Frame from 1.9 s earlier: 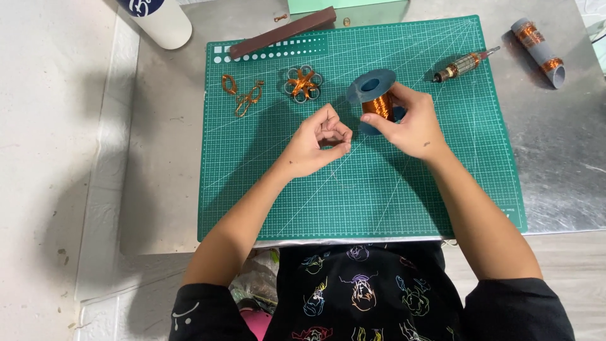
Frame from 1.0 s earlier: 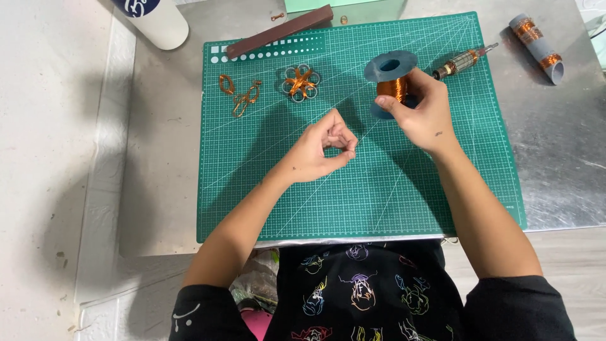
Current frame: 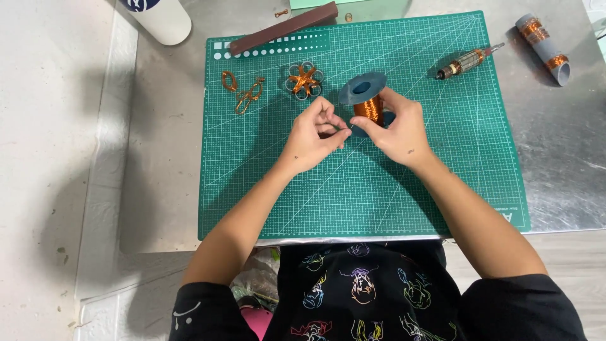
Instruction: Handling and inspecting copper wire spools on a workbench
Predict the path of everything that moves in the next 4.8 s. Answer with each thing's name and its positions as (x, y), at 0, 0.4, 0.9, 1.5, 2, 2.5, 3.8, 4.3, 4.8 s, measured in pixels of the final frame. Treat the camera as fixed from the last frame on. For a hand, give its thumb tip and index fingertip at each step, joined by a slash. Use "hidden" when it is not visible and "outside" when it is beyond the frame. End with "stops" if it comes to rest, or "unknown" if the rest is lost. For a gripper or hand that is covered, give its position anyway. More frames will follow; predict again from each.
blue spool of copper wire: (367, 105) (372, 100) (380, 93) (383, 92) (355, 135) (341, 140) (323, 145) (339, 181) (311, 114)
left hand: (344, 134)/(331, 123) (348, 148)/(335, 132) (349, 154)/(337, 137) (352, 156)/(346, 128) (353, 153)/(351, 108) (346, 158)/(339, 130) (322, 153)/(318, 126) (334, 184)/(338, 166) (309, 119)/(302, 106)
right hand: (351, 117)/(363, 98) (356, 116)/(364, 90) (367, 108)/(375, 86) (366, 108)/(379, 81) (354, 149)/(355, 125) (346, 154)/(337, 145) (352, 139)/(334, 142) (353, 126)/(347, 126) (342, 152)/(347, 156)

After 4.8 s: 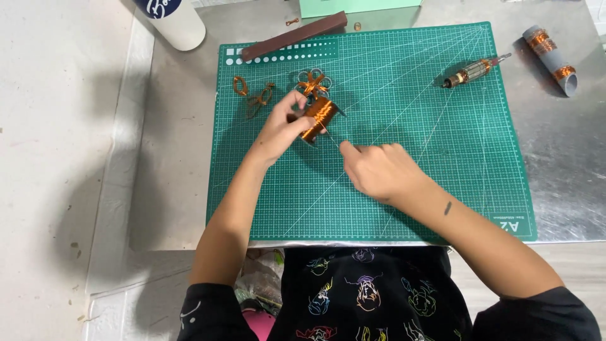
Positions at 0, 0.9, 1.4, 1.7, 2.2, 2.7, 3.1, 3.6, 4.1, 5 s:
blue spool of copper wire: (319, 118) (331, 144) (319, 115) (319, 113) (307, 106) (318, 114) (314, 113) (316, 117) (332, 149) (330, 139)
left hand: (317, 124)/(311, 110) (334, 146)/(334, 128) (328, 115)/(330, 101) (325, 110)/(333, 107) (313, 104)/(319, 106) (331, 114)/(332, 115) (327, 108)/(325, 113) (328, 123)/(331, 116) (338, 167)/(334, 134) (330, 144)/(328, 133)
right hand: (349, 156)/(353, 161) (352, 133)/(352, 139) (352, 130)/(352, 136) (353, 132)/(347, 135) (355, 133)/(354, 133) (349, 135)/(341, 134) (347, 144)/(337, 143) (346, 132)/(343, 137) (353, 132)/(353, 142) (344, 146)/(355, 153)

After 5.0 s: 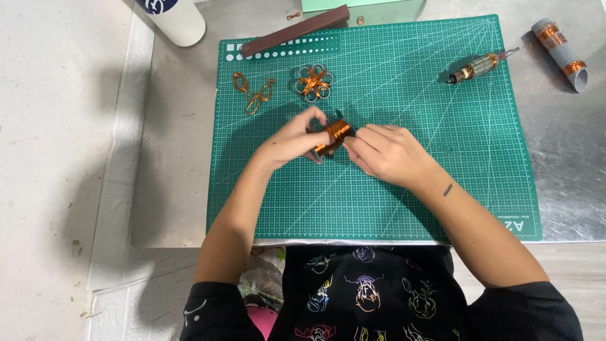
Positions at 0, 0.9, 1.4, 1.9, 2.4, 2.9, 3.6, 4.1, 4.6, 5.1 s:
blue spool of copper wire: (331, 137) (341, 175) (344, 135) (320, 135) (350, 164) (341, 128) (327, 113) (308, 100) (267, 81) (145, 69)
metal motor armature: (480, 66) (480, 66) (480, 66) (480, 66) (480, 66) (480, 66) (455, 71) (457, 77) (445, 81) (425, 89)
left hand: (331, 142)/(329, 131) (343, 180)/(348, 152) (343, 136)/(344, 125) (315, 136)/(318, 109) (351, 163)/(353, 148) (347, 126)/(351, 121) (335, 111)/(338, 106) (316, 97)/(318, 97) (277, 77)/(279, 76) (146, 61)/(144, 57)
right hand: (345, 145)/(356, 151) (351, 135)/(353, 139) (352, 137)/(355, 140) (352, 135)/(357, 141) (357, 131)/(355, 131) (349, 136)/(354, 138) (481, 79)/(452, 66) (476, 86)/(461, 58) (462, 89)/(461, 80) (441, 102)/(437, 79)

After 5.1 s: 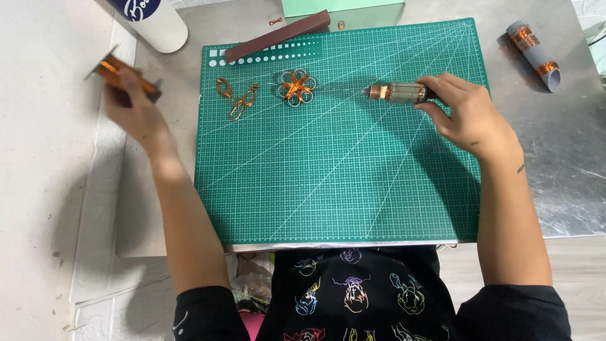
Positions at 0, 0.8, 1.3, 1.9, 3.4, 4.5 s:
blue spool of copper wire: (125, 77) (91, 101) (90, 100) (92, 94) (330, 126) (310, 118)
metal motor armature: (402, 93) (414, 86) (412, 92) (420, 83) (425, 89) (425, 89)
left hand: (125, 69)/(124, 64) (86, 94)/(96, 96) (86, 93)/(96, 96) (88, 89)/(101, 91) (346, 136)/(341, 121) (314, 124)/(312, 100)
right hand: (420, 104)/(416, 82) (432, 96)/(429, 71) (424, 102)/(420, 87) (431, 91)/(430, 96) (353, 125)/(354, 129) (342, 141)/(342, 142)

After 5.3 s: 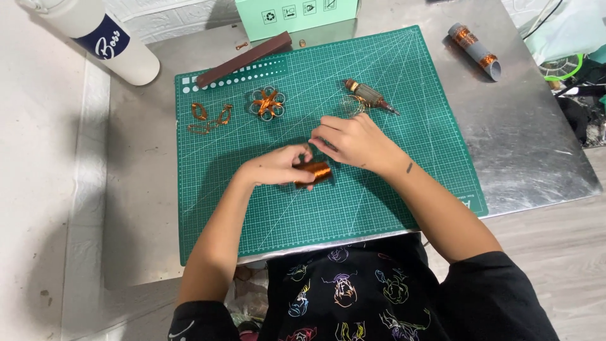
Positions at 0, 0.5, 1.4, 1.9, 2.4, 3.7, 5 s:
blue spool of copper wire: (312, 174) (271, 120) (304, 139) (294, 146) (324, 186) (222, 98) (288, 124)
left hand: (313, 178)/(312, 169) (273, 120)/(267, 112) (305, 143)/(300, 131) (296, 158)/(287, 126) (325, 191)/(329, 169) (227, 90)/(230, 96) (299, 129)/(296, 123)
right hand: (314, 137)/(318, 139) (316, 135)/(313, 135) (318, 137)/(320, 139) (319, 135)/(312, 139) (315, 135)/(317, 134) (329, 120)/(324, 119) (309, 137)/(309, 137)

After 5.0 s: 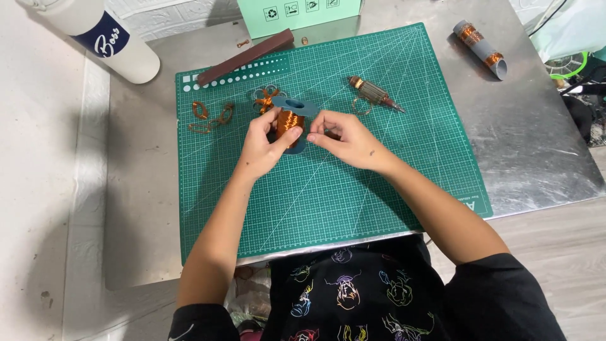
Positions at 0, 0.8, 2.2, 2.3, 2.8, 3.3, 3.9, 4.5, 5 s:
blue spool of copper wire: (291, 123) (310, 176) (311, 162) (307, 152) (273, 127) (308, 175) (280, 121) (297, 177) (302, 155)
left hand: (302, 128)/(299, 122) (311, 181)/(314, 173) (307, 168)/(302, 154) (308, 157)/(303, 147) (269, 128)/(270, 127) (313, 175)/(310, 163) (279, 118)/(274, 110) (301, 179)/(319, 159) (306, 152)/(305, 142)
right hand: (311, 137)/(311, 137) (322, 131)/(319, 132) (322, 128)/(318, 125) (319, 131)/(316, 130) (315, 141)/(311, 143) (318, 139)/(318, 140) (312, 139)/(314, 143) (311, 145)/(311, 144) (310, 148)/(309, 147)

